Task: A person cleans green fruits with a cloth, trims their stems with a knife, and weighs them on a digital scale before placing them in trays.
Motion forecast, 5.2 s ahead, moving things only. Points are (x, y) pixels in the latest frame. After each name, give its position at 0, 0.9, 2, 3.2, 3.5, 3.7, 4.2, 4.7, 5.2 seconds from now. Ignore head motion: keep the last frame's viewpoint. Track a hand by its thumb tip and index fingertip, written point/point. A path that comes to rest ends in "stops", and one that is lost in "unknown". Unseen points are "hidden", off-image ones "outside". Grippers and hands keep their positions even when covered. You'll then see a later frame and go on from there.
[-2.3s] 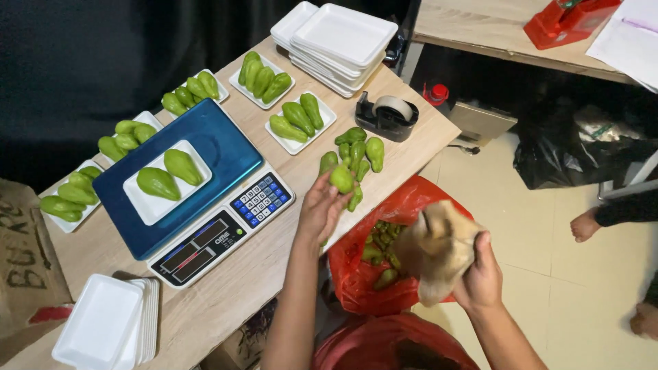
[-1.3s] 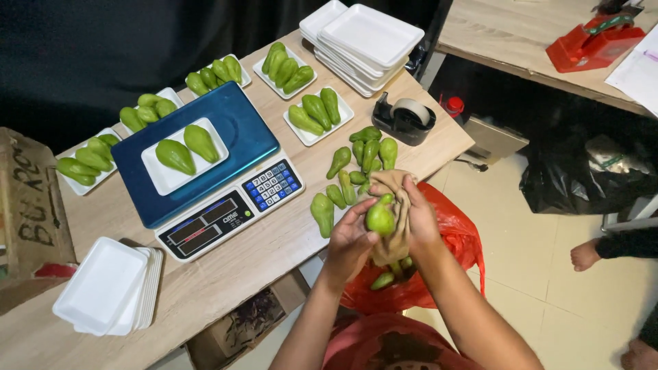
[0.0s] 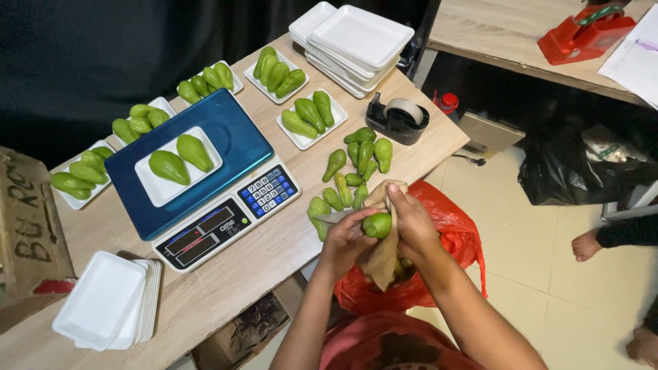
beige cloth: (383, 245) (384, 216) (338, 246) (330, 268) (346, 267) (350, 267) (362, 260) (403, 252) (364, 224)
small round green chayote: (377, 224) (372, 237) (316, 262) (183, 169) (188, 166) (184, 160) (181, 163) stops
long pale green chayote: (320, 216) (320, 216) (320, 216) (320, 216) (320, 216) (320, 216) (320, 216) (318, 214) (334, 215)
left hand: (380, 240)/(376, 210) (373, 248)/(367, 216) (335, 270)/(324, 254) (202, 177)/(178, 158) (204, 172)/(179, 156) (194, 170)/(179, 155) (198, 168)/(175, 163) (334, 224)/(304, 202) (365, 222)/(348, 202)
right hand: (387, 185)/(375, 202) (396, 191)/(383, 195) (332, 228)/(330, 246) (343, 231)/(347, 255) (361, 232)/(359, 256) (367, 233)/(363, 254) (384, 229)/(375, 245) (436, 236)/(409, 229) (374, 240)/(370, 211)

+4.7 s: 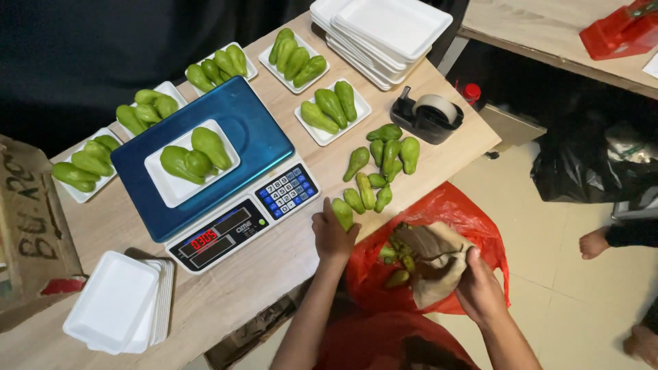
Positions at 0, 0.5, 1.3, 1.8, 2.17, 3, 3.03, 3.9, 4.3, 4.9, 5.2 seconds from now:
beige cloth: (435, 260) (401, 233) (445, 219) (454, 226) (460, 221) (430, 215) (424, 215) (394, 251) (416, 246) (398, 275) (397, 277)
long pale green chayote: (341, 213) (361, 217) (404, 226) (432, 252) (426, 241) (457, 250) (457, 251) (434, 240) (397, 225) (170, 179) (173, 169)
left hand: (357, 224)/(326, 199) (399, 229)/(378, 205) (382, 207)/(415, 209) (413, 238)/(421, 218) (415, 240)/(410, 202) (452, 226)/(450, 207) (452, 228)/(451, 209) (425, 232)/(425, 209) (404, 217)/(387, 204) (166, 180)/(145, 168) (165, 169)/(153, 154)
right hand: (474, 246)/(441, 235) (414, 253)/(405, 218) (466, 200)/(432, 186) (438, 206)/(414, 206) (481, 201)/(446, 191) (450, 194)/(443, 211) (454, 190)/(446, 208) (438, 205)/(417, 209) (395, 240)/(394, 226) (392, 250)/(386, 238) (395, 250)/(388, 240)

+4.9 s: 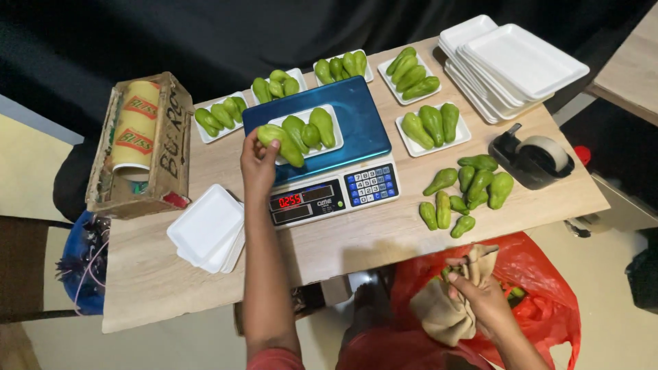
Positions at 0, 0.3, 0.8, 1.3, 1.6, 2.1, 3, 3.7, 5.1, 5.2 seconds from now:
beige cloth: (450, 303) (448, 304) (454, 307) (456, 308) (452, 304) (467, 309) (473, 317) (390, 245) (363, 234) (363, 234)
small round green chayote: (311, 136) (311, 136) (311, 136) (311, 136) (311, 136) (311, 136) (311, 136) (311, 136) (37, 304) (56, 296)
left hand: (278, 144)/(265, 130) (274, 137)/(269, 123) (278, 138)/(265, 122) (273, 139)/(261, 117) (277, 132)/(264, 115) (355, 212)/(356, 192) (433, 298)/(446, 291) (360, 232)/(362, 208) (23, 312)/(6, 309) (37, 296)/(28, 288)
right hand: (451, 276)/(447, 263) (455, 277)/(450, 266) (467, 280)/(460, 267) (468, 280)/(461, 268) (462, 276)/(456, 265) (480, 275)/(470, 267) (494, 291)/(486, 285) (423, 252)/(425, 247) (387, 195)/(392, 178) (368, 180)/(371, 167)

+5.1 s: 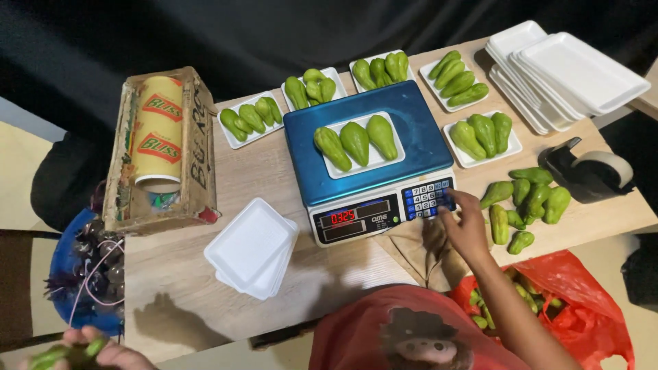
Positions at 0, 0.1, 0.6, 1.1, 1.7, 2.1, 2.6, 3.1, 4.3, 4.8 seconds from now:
small round green chayote: (64, 355) (89, 345) (279, 205) (291, 179) (304, 153) (302, 151) hidden hidden hidden hidden
left hand: (51, 369)/(25, 364) (71, 349)/(54, 337) (298, 192)/(295, 187) (343, 151)/(319, 128) (321, 147)/(304, 134) (319, 140)/(309, 140) (343, 143)/(320, 130) (344, 143)/(321, 130) (342, 143)/(319, 130) (315, 153)/(309, 145)
right hand: (443, 209)/(446, 190) (423, 192)/(424, 178) (384, 156)/(393, 136) (378, 148)/(388, 140) (385, 144)/(397, 139) (381, 142)/(391, 129) (387, 143)/(394, 129) (396, 144)/(396, 132) (380, 157)/(389, 138) (405, 142)/(414, 124)

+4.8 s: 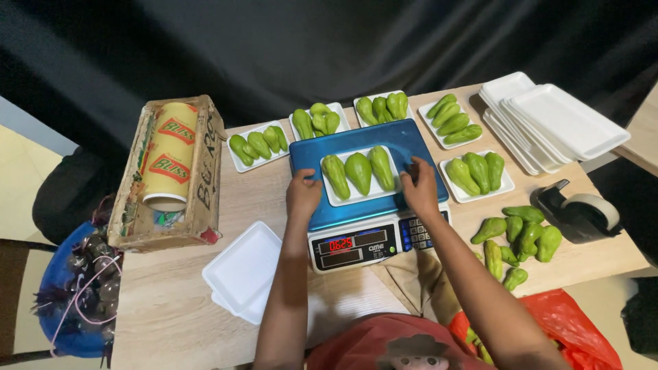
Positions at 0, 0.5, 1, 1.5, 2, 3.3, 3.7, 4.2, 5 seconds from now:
beige cloth: (419, 281) (419, 281) (419, 281) (419, 281) (419, 281) (419, 281) (414, 286) (441, 302) outside
small round green chayote: hidden hidden hidden hidden hidden (330, 246) (371, 260) (402, 289) outside
long pale green chayote: (335, 176) (336, 175) (247, 178) (250, 209) (243, 215) (239, 219) stops
teardrop-shaped green chayote: (358, 172) (358, 171) (264, 164) (261, 191) (256, 199) (253, 204) stops
pear-shaped green chayote: (382, 168) (379, 163) (276, 144) (261, 170) (257, 177) (267, 189) stops
white foam tray: (361, 175) (360, 174) (267, 168) (261, 196) (256, 203) stops
left hand: (317, 181)/(312, 173) (336, 182)/(326, 181) (247, 190)/(244, 188) (257, 222)/(256, 225) (246, 228)/(243, 234) (315, 242)/(336, 226) (359, 252)/(377, 242) (397, 289)/(394, 272) outside
right hand: (403, 175)/(412, 159) (381, 163)/(395, 153) (285, 155)/(292, 135) (274, 185)/(274, 166) (271, 190)/(267, 171) (427, 195)/(428, 196) (422, 277)/(426, 259) (455, 299)/(452, 291) (508, 369)/(491, 368)

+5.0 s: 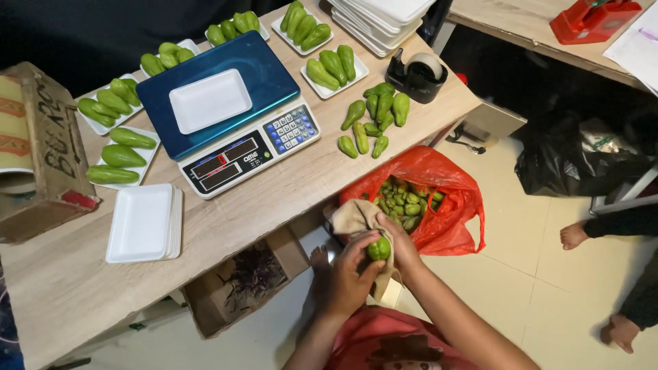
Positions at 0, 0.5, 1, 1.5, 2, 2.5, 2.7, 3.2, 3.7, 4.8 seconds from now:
beige cloth: (360, 228) (347, 264) (373, 239) (405, 239) (460, 236) (473, 193) (474, 173) (424, 159) (431, 194) (422, 192)
small round green chayote: (378, 249) (304, 183) (229, 96) stops
small slender green chayote: (379, 146) (379, 146) (379, 146) (379, 146) (379, 147) (426, 136) (426, 142) (445, 152) (449, 183) (430, 188)
left hand: (382, 262)/(380, 238) (314, 195)/(299, 176) (241, 99)/(224, 90) (300, 110)/(289, 100) (378, 158)/(374, 147) (416, 150)/(410, 129) (421, 161)/(411, 135) (446, 169)/(445, 144) (459, 193)/(446, 179) (430, 206)/(429, 179)
right hand: (378, 214)/(369, 221) (358, 237)/(345, 241) (383, 203)/(353, 210) (426, 204)/(395, 201) (494, 202)/(458, 194) (514, 164)/(478, 153) (520, 152)/(484, 138) (462, 136)/(446, 141) (452, 165)/(441, 168) (435, 166)/(413, 179)

